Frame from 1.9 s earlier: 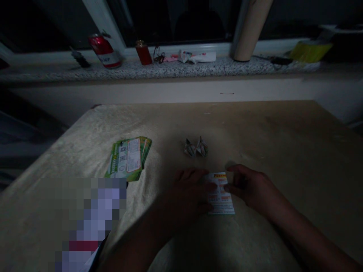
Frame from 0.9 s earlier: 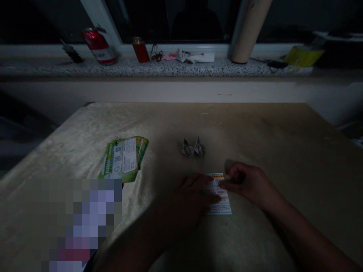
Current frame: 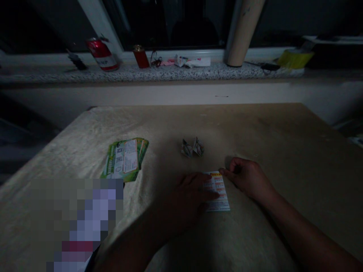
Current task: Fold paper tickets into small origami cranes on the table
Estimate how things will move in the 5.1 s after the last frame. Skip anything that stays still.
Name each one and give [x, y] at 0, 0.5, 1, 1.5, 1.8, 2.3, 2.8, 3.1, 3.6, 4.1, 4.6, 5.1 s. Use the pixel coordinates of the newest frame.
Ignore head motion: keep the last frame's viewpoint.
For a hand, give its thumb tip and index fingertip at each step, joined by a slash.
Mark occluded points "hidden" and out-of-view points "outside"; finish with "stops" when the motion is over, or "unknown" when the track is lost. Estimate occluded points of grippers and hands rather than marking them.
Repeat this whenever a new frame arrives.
right hand: [221, 170]/[233, 176] [225, 184]/[237, 187] [223, 183]/[235, 187] [222, 187]/[237, 193] [228, 197]/[238, 199] [226, 192]/[238, 195] [228, 198]/[241, 198] [231, 203]/[241, 202] [231, 208]/[241, 203] [229, 197]/[239, 197] [223, 175]/[236, 181] [223, 174]/[234, 180]

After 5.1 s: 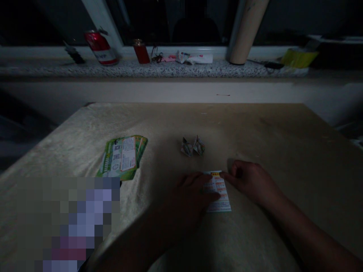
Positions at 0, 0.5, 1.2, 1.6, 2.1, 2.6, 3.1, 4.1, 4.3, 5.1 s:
white printed paper ticket with yellow stripe: [214, 192] [214, 192] [215, 191] [216, 190] [215, 182] [219, 186] [219, 189] [221, 203] [219, 209] [220, 199]
left hand: [209, 202]/[222, 197] [209, 206]/[220, 195] [212, 213]/[216, 192] [214, 207]/[214, 190] [210, 192]/[214, 190] [212, 181]/[213, 182] [209, 177]/[210, 181] [216, 189]/[215, 187] [225, 200]/[221, 198] [218, 194]/[222, 192]
right hand: [223, 174]/[235, 180] [232, 207]/[238, 195] [232, 217]/[222, 192] [236, 208]/[224, 197] [228, 192]/[227, 195] [227, 184]/[229, 192] [232, 188]/[224, 184] [233, 197]/[242, 212] [228, 205]/[236, 217] [227, 199]/[227, 194]

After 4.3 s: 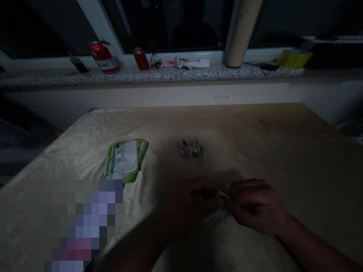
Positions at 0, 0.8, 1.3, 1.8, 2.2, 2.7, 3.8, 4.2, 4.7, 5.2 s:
white printed paper ticket with yellow stripe: [218, 209] [219, 199] [218, 198] [219, 199] [219, 198] [218, 198] [211, 193] [209, 198] stops
left hand: [224, 200]/[220, 198] [216, 194]/[221, 192] [216, 194]/[220, 194] [215, 196]/[217, 192] [216, 195]/[217, 193] [215, 195]/[216, 194] [205, 181]/[209, 177] [205, 184]/[209, 181] [215, 207]/[214, 190] [216, 223]/[215, 187]
right hand: [227, 204]/[235, 216] [226, 199]/[225, 194] [226, 198]/[224, 196] [227, 198]/[226, 197] [227, 198]/[225, 196] [227, 199]/[226, 196] [227, 189]/[223, 184] [218, 189]/[214, 188] [215, 182]/[216, 184] [217, 191]/[213, 179]

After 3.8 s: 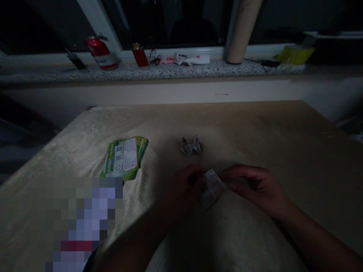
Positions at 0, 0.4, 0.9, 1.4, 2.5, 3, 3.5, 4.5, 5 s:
white printed paper ticket with yellow stripe: [210, 190] [208, 195] [210, 194] [210, 195] [214, 183] [210, 178] [223, 171] [219, 191] [218, 192]
left hand: [204, 178]/[209, 175] [205, 181]/[209, 178] [215, 204]/[213, 187] [216, 220]/[214, 184] [209, 176]/[209, 177] [206, 172]/[207, 170] [212, 188]/[220, 191] [215, 189]/[218, 186] [219, 191]/[222, 189]
right hand: [227, 186]/[223, 181] [218, 187]/[213, 185] [215, 179]/[216, 181] [217, 189]/[213, 176] [222, 180]/[224, 184] [225, 187]/[221, 178] [240, 173]/[238, 180] [224, 193]/[224, 187] [225, 193]/[226, 192]

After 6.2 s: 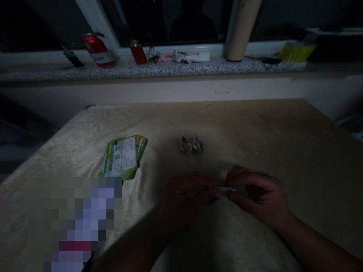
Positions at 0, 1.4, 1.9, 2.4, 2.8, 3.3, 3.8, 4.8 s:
white printed paper ticket with yellow stripe: [220, 192] [224, 200] [218, 193] [222, 210] [216, 189] [216, 183] [234, 189] [218, 176]
left hand: [216, 191]/[220, 189] [212, 185]/[215, 185] [211, 188]/[213, 188] [215, 186]/[210, 188] [225, 191]/[226, 186] [208, 186]/[212, 183] [213, 194]/[220, 184] [218, 191]/[226, 186]
right hand: [228, 194]/[228, 190] [235, 190]/[227, 188] [225, 189]/[225, 190] [228, 198]/[231, 199] [235, 188]/[235, 192] [232, 179]/[233, 172] [237, 185]/[237, 181] [230, 188]/[228, 185]

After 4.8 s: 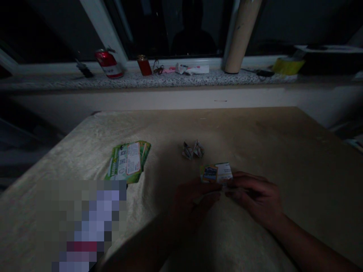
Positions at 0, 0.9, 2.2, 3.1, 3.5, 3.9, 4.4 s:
white printed paper ticket with yellow stripe: [218, 180] [218, 197] [217, 193] [217, 195] [217, 195] [218, 196] [220, 193]
left hand: [218, 194]/[225, 190] [217, 193]/[215, 187] [216, 191]/[217, 187] [217, 192]/[217, 189] [216, 191]/[215, 188] [215, 193]/[214, 191] [216, 194]/[217, 192]
right hand: [229, 192]/[227, 188] [227, 197]/[229, 207] [223, 192]/[222, 189] [223, 193]/[220, 191] [224, 193]/[222, 191] [225, 193]/[223, 191] [224, 194]/[224, 194]

